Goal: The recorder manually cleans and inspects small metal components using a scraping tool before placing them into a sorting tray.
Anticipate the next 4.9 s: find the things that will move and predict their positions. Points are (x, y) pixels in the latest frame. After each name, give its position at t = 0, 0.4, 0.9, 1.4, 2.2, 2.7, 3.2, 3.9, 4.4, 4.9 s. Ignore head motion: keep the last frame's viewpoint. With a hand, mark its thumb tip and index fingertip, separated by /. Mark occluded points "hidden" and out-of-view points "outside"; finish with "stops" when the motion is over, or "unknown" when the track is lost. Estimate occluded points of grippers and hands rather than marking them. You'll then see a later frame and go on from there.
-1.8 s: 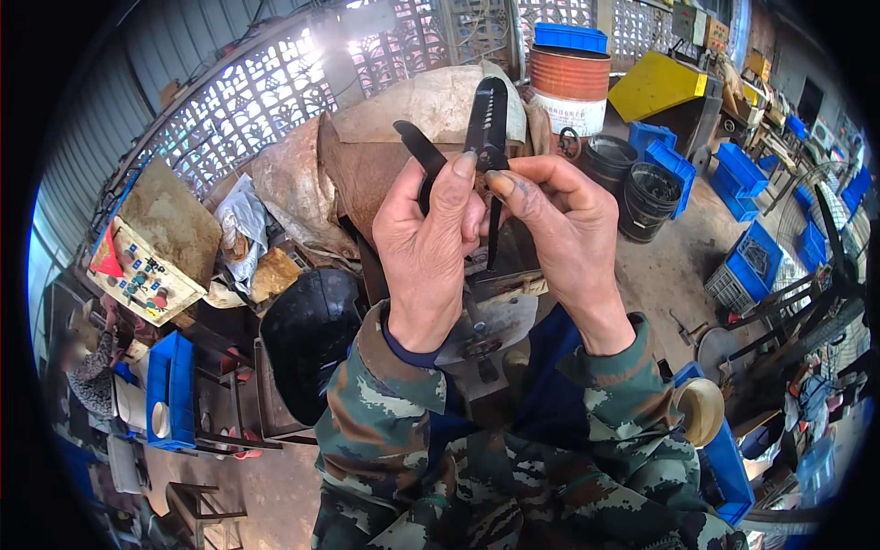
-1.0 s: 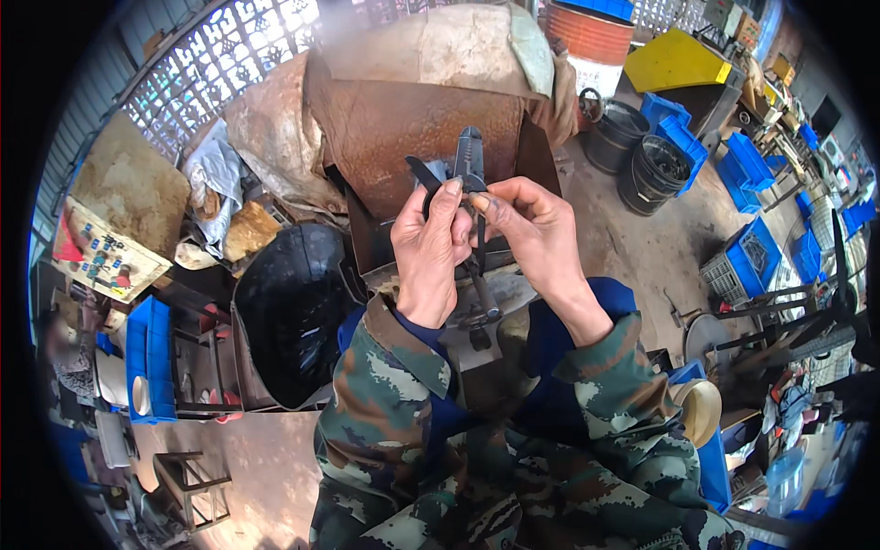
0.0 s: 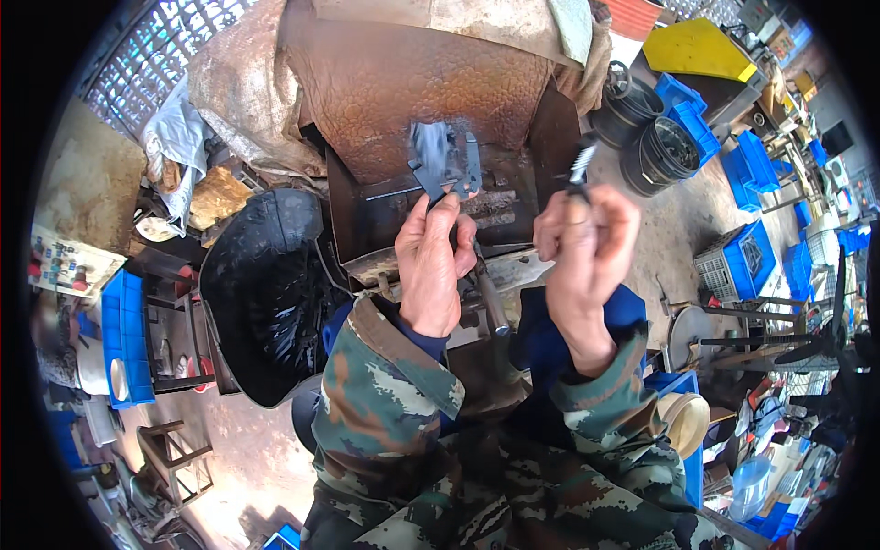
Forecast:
flat dark metal plier half: (432, 188) (425, 195) (440, 197) (388, 160) (401, 231) (448, 237) (452, 245) (447, 280) (445, 277) (427, 297)
toothed black metal gauge tool: (579, 176) (505, 185) (489, 172) (555, 192) (568, 197) (506, 244) (493, 272) (500, 306) (492, 310) hidden
steel lever handle with hinged clamp fixture: (490, 296) (490, 296) (490, 296) (490, 296) (490, 296) (490, 296) (490, 296) (490, 296) (490, 296) (485, 265)
left hand: (449, 195)/(469, 194) (445, 196)/(462, 194) (457, 211)/(466, 193) (403, 171)/(416, 158) (419, 238)/(431, 233) (483, 259)/(478, 238) (479, 277)/(474, 259) (489, 302)/(487, 290) (469, 294)/(463, 290) (446, 298)/(450, 312)
right hand: (570, 213)/(577, 193) (510, 214)/(516, 198) (486, 193)/(476, 184) (580, 162)/(558, 163) (536, 185)/(520, 198) (492, 279)/(484, 250) (479, 311)/(470, 270) (516, 308)/(496, 298) (482, 328)/(473, 318) (502, 314)/(482, 289)

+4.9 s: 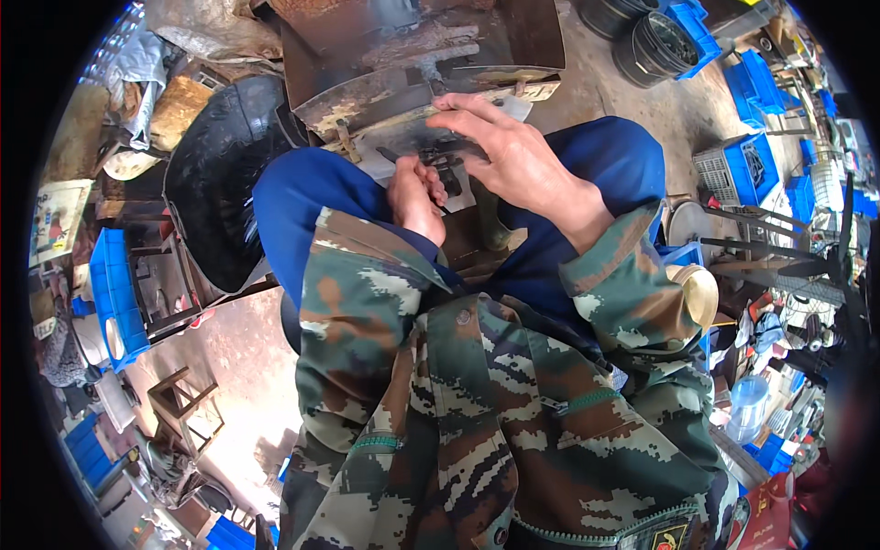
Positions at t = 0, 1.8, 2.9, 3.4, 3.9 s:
flat dark metal plier half: (392, 157) hidden hidden hidden (420, 182)
small metal adjustment handwheel: (448, 179) (448, 170) (445, 163) (443, 163) (427, 150)
left hand: (413, 157)/(418, 171) (449, 180)/(452, 189) (481, 190)/(467, 185) (453, 186)/(458, 186) (437, 179)/(447, 174)

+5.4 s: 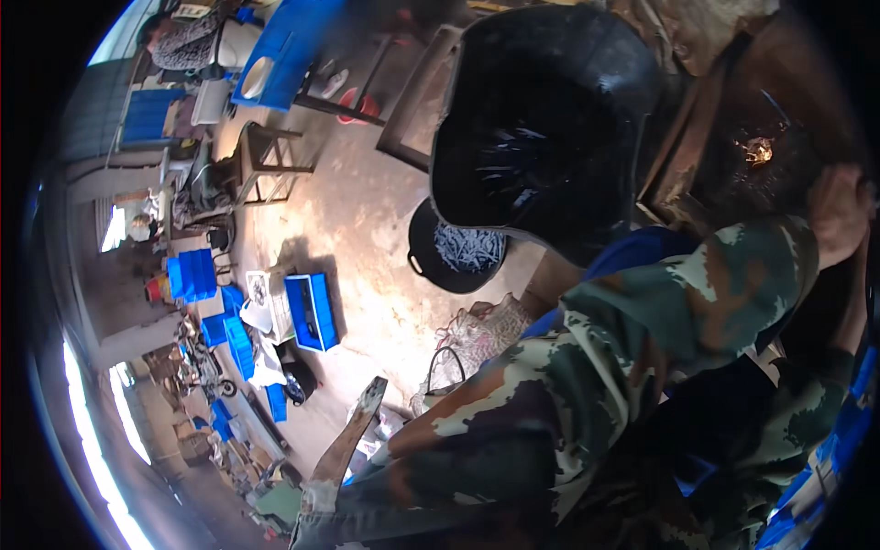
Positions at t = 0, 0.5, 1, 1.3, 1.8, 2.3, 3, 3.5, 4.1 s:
flat dark metal plier half: hidden hidden hidden hidden hidden hidden (826, 92) (832, 149) (772, 188)
toothed black metal gauge tool: hidden hidden hidden hidden hidden hidden hidden (792, 328) (829, 304)
steel lever handle with hinged clamp fixture: hidden hidden hidden (861, 208) (859, 213) (858, 210) hidden (789, 349) (750, 371)

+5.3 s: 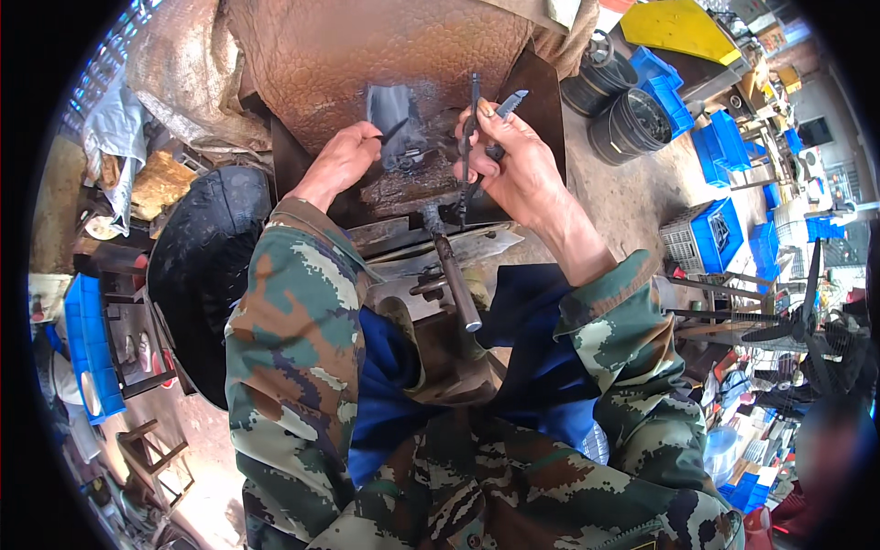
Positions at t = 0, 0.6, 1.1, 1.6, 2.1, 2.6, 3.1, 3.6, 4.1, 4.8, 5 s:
flat dark metal plier half: (390, 133) (394, 156) hidden hidden hidden hidden hidden hidden hidden hidden hidden
toothed black metal gauge tool: (473, 140) (494, 151) (513, 148) (456, 259) (464, 142) (441, 37) hidden hidden hidden hidden hidden
steel lever handle with hinged clamp fixture: (455, 282) (455, 282) (455, 282) (456, 271) (454, 135) (417, 22) (432, 93) (421, 74) (418, 85) (424, 94) (428, 93)
left hand: (374, 143)/(378, 141) (376, 164)/(391, 155) (363, 152)/(364, 151) (354, 143)/(347, 151) (334, 85)/(335, 83) (339, 84)/(340, 85) (242, 98)/(263, 93) (257, 311)/(256, 305) (271, 344)/(263, 322) (260, 306)/(255, 297) (255, 310)/(256, 303)
right hand: (482, 108)/(466, 117) (502, 119)/(481, 127) (490, 140)/(477, 152) (481, 271)/(448, 249) (441, 146)/(439, 128) (409, 43)/(420, 46) (412, 31)/(423, 35) stops

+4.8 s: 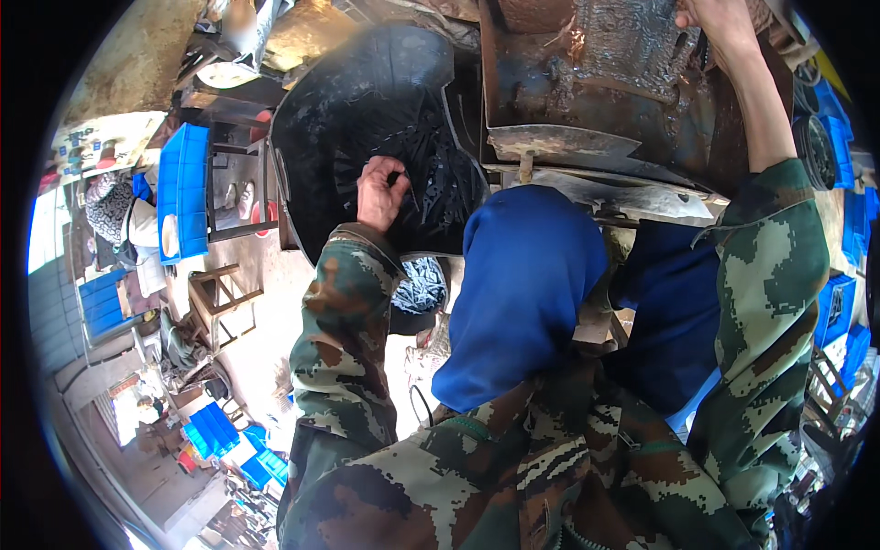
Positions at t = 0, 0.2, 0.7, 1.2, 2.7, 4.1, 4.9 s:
steel lever handle with hinged clamp fixture: (690, 30) (692, 32) (693, 35) (690, 39) outside outside outside
flat dark metal plier half: hidden (389, 185) (373, 179) (416, 106) hidden hidden hidden
left hand: (402, 179)/(400, 168) (395, 181)/(399, 175) (378, 201)/(387, 182) (423, 117)/(435, 102) (785, 522)/(788, 494) (767, 518)/(775, 495) unknown

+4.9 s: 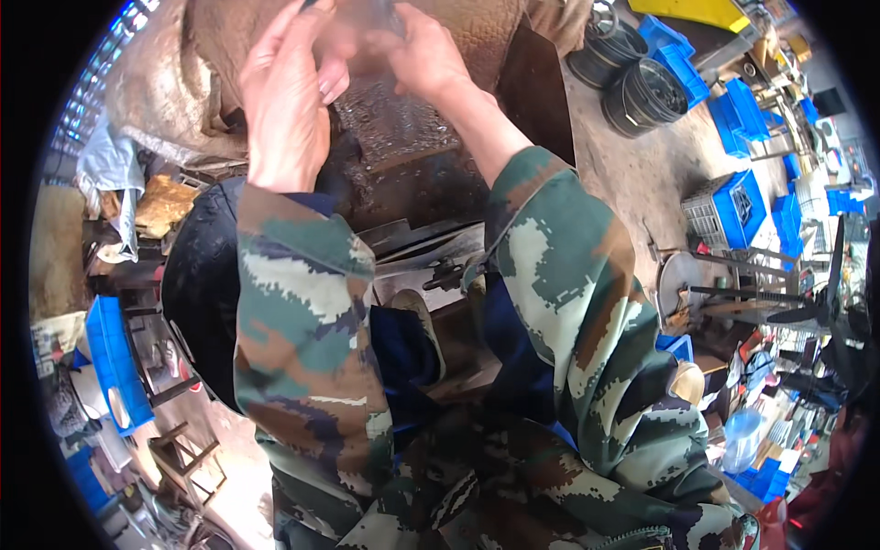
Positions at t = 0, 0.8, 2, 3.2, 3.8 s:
flat dark metal plier half: hidden hidden (435, 93) (539, 93) (543, 112)
toothed black metal gauge tool: hidden (449, 55) (478, 111) (499, 140) (507, 166)
steel lever handle with hinged clamp fixture: (393, 25) (418, 40) (467, 280) stops
flat dark metal plier half: (308, 7) (319, 40) (400, 96) (406, 144) (388, 145)
left hand: (336, 4)/outside (333, 62)/(343, 62) (400, 121)/(410, 134) (383, 155)/(392, 145) (365, 146)/(367, 142)
right hand: (377, 32)/(397, 12) (402, 75)/(411, 70) (439, 101)/(435, 101) (503, 100)/(469, 97) (516, 116)/(486, 128)

